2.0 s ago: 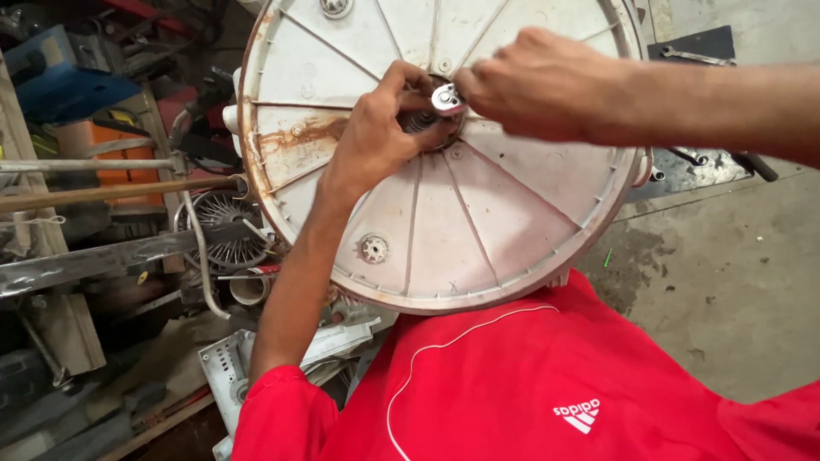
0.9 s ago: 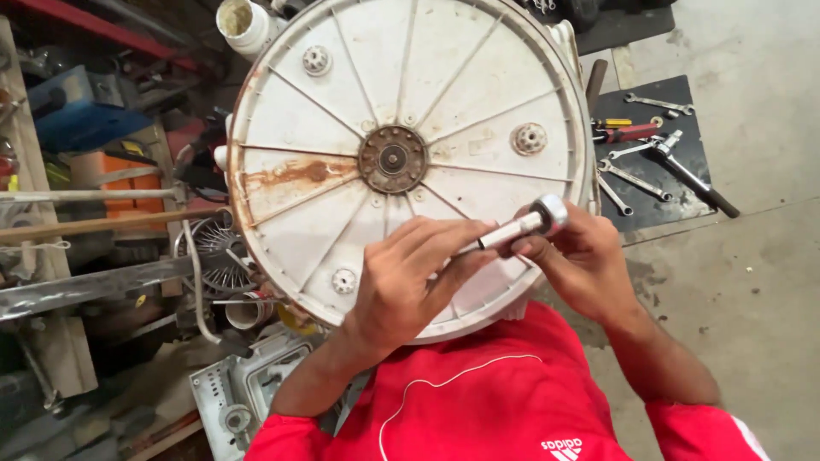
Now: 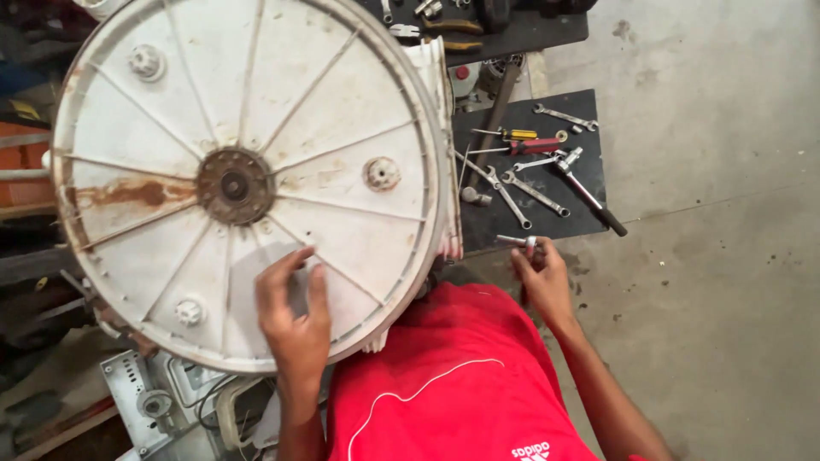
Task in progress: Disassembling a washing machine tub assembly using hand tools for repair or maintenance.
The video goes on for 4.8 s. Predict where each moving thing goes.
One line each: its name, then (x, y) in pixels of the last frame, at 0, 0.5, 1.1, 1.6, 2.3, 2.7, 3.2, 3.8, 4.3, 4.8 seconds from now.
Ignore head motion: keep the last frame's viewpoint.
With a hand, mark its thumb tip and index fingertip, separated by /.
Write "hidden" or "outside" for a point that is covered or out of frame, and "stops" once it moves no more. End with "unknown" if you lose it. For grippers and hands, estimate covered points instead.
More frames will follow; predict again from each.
ratchet with red handle and socket: (532, 248) (514, 192) (525, 186) stops
silver combination wrench: (534, 163) (534, 163) (536, 175) (568, 143) (270, 128) (279, 123) (176, 144) (213, 158) (191, 159) (235, 219)
left hand: (324, 272)/(306, 252) (310, 267)/(298, 250) (304, 262)/(289, 246) (321, 245)/(300, 227) (290, 274)/(255, 253) (155, 342)/(128, 341) (120, 328)/(103, 320) (118, 327)/(106, 318) (140, 326)/(115, 323) (138, 333)/(133, 327)
right hand: (516, 256)/(522, 248) (505, 200)/(512, 177) (529, 181)/(527, 167) (549, 135)/(560, 126) (229, 119)/(236, 103) (237, 118)/(247, 96) (121, 133)/(130, 117) (179, 146)/(181, 124) (153, 143)/(155, 94) (236, 226)/(226, 214)

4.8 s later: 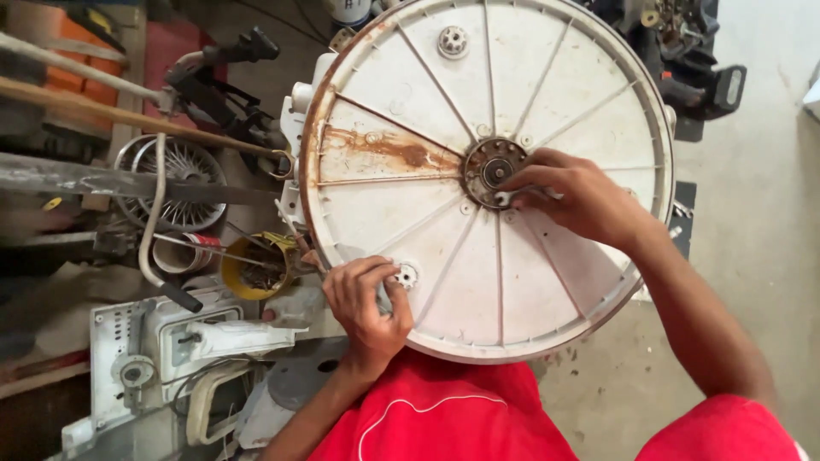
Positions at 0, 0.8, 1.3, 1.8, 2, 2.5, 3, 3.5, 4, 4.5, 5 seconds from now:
silver combination wrench: (528, 195) (507, 196) (758, 210) (651, 214) (649, 205) (649, 205) (649, 205) hidden hidden hidden hidden
silver combination wrench: (612, 61) (612, 61) (612, 61) (612, 61) (612, 61) (612, 61) (634, 10) (543, 148) (524, 158) (534, 162) (508, 144)
left hand: (388, 274)/(400, 266) (366, 285)/(375, 280) (508, 199)/(496, 162) (513, 167)/(507, 145) (490, 172)/(484, 158) (448, 193)/(430, 191) (505, 231)/(487, 228) (452, 294)/(442, 286) (447, 307)/(440, 299) stops
right hand: (515, 202)/(506, 188) (489, 206)/(491, 200) (758, 219)/(757, 212) (636, 230)/(639, 221) (641, 215)/(641, 207) (617, 68)/(617, 73) (636, 19)/(633, 27) (557, 142)/(543, 140) (539, 161)/(526, 152) (549, 163)/(537, 156) (514, 141)/(511, 127)

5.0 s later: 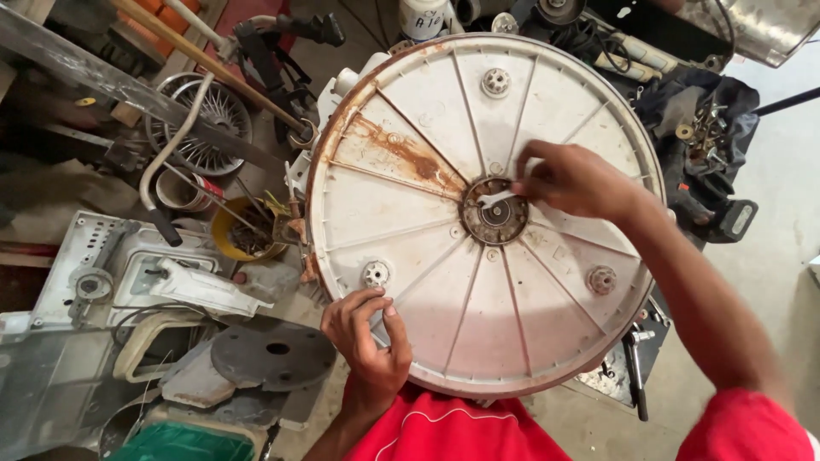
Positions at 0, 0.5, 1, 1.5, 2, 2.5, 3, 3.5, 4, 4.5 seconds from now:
silver combination wrench: (510, 193) (504, 189) (499, 201) (493, 222) (530, 172) (498, 169) (463, 165) (705, 242) (623, 388) (599, 349)
left hand: (392, 312)/(390, 301) (389, 313)/(386, 301) (388, 313)/(386, 301) (388, 311)/(386, 303) (387, 313)/(383, 301) (390, 314)/(388, 303) (390, 314)/(391, 303) (430, 288)/(422, 281) (452, 220)/(437, 200) (449, 213)/(434, 198)
right hand: (517, 193)/(519, 180) (513, 186)/(513, 186) (506, 199)/(508, 206) (492, 231)/(508, 248) (525, 183)/(521, 179) (495, 171)/(512, 133) (459, 174)/(449, 122) (722, 244)/(745, 234) (639, 405)/(637, 400) (609, 364)/(608, 351)

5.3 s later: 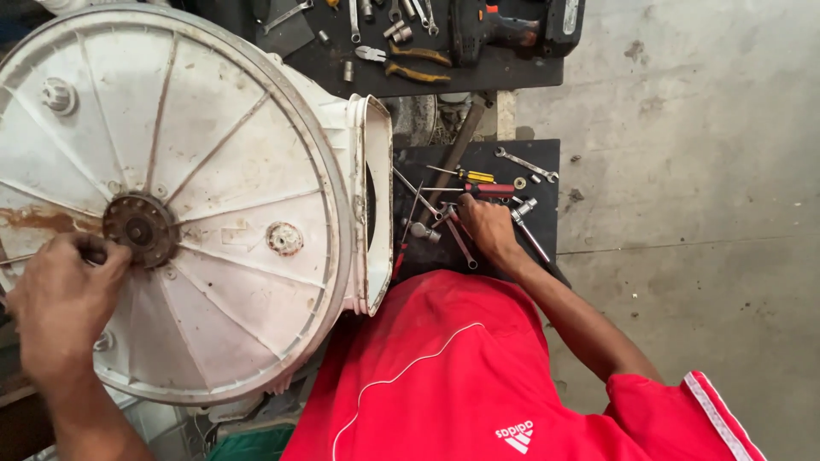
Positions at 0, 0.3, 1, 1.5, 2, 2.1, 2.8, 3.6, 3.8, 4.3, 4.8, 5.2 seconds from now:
silver combination wrench: hidden hidden (489, 219) (489, 219) (489, 219) (489, 219) (477, 204) (472, 194) stops
red and yellow screwdrivers: (484, 184) (484, 184) (486, 172) (487, 81) outside outside hidden hidden hidden outside stops
small silver combination wrench: hidden hidden hidden (511, 186) (511, 186) (511, 186) (507, 182) (503, 178) (502, 166) (445, 142) (116, 166) (100, 179)
left hand: (117, 249)/(96, 266) (137, 242)/(102, 236) (117, 249)/(102, 240) (112, 265)/(97, 260) (96, 261)/(82, 264) (97, 267)/(82, 267) (206, 276)/(167, 280) (151, 341)/(126, 340) (141, 355)/(114, 354) (105, 383)/(86, 384) (113, 364)/(104, 361) (105, 360)/(98, 355)
right hand: (456, 212)/(471, 209) (478, 222)/(481, 211) (492, 185)/(495, 170) (488, 92)/(493, 78) (434, 3)/outside (430, 5)/outside (481, 203)/(475, 192) (504, 178)/(513, 175) (502, 176)/(513, 171) (449, 128)/(455, 114) (99, 155)/(113, 118) (83, 161)/(86, 140)

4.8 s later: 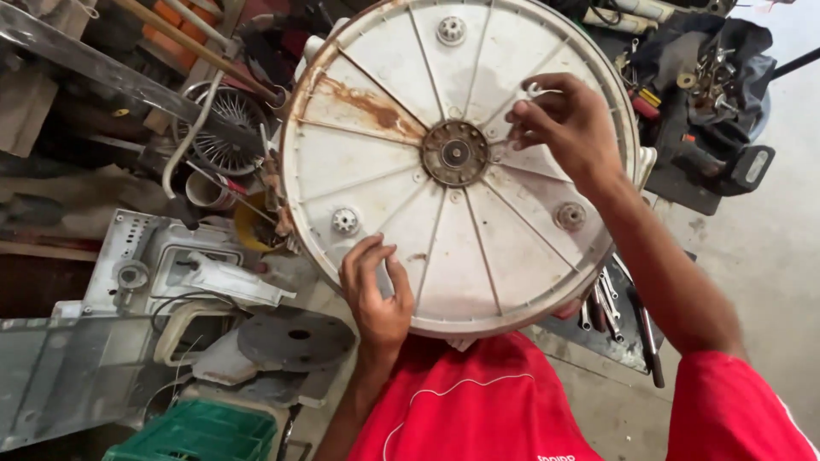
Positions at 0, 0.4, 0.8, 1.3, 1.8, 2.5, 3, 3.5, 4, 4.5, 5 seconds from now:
small silver combination wrench: (515, 115) (467, 113) (456, 115) (456, 113) (461, 112) (475, 89) (661, 257) (625, 262) stops
small silver combination wrench: hidden hidden hidden hidden hidden hidden hidden hidden (624, 292) (760, 131) (463, 139)
right hand: (518, 102)/(529, 84) (480, 97)/(475, 84) (472, 103)/(470, 93) (465, 105)/(465, 97) (474, 107)/(470, 100) (494, 60)/(491, 36) (651, 265)/(647, 262) (611, 300)/(621, 300) (619, 293)/(627, 296) (753, 132)/(760, 143) (453, 150)/(457, 138)

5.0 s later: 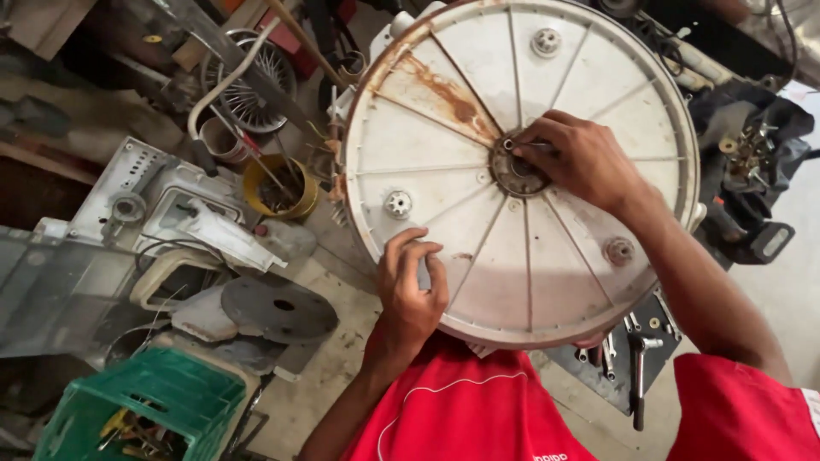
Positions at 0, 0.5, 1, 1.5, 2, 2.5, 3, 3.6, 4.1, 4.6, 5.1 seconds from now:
small silver combination wrench: (530, 146) (524, 152) (650, 106) (665, 295) (648, 292) (648, 292) (648, 292) hidden hidden hidden hidden
short silver combination wrench: (612, 327) (612, 327) (612, 327) (612, 327) (612, 327) (617, 323) (689, 195) (550, 165) (564, 165) (547, 153) (524, 132)
right hand: (519, 155)/(524, 144) (512, 157)/(516, 151) (667, 120)/(658, 106) (655, 298)/(659, 290) (617, 319)/(624, 322) (610, 324)/(619, 328) (683, 191)/(677, 180) (541, 171)/(545, 162) (554, 171)/(558, 161) (549, 154)/(559, 148) (527, 135)/(534, 127)

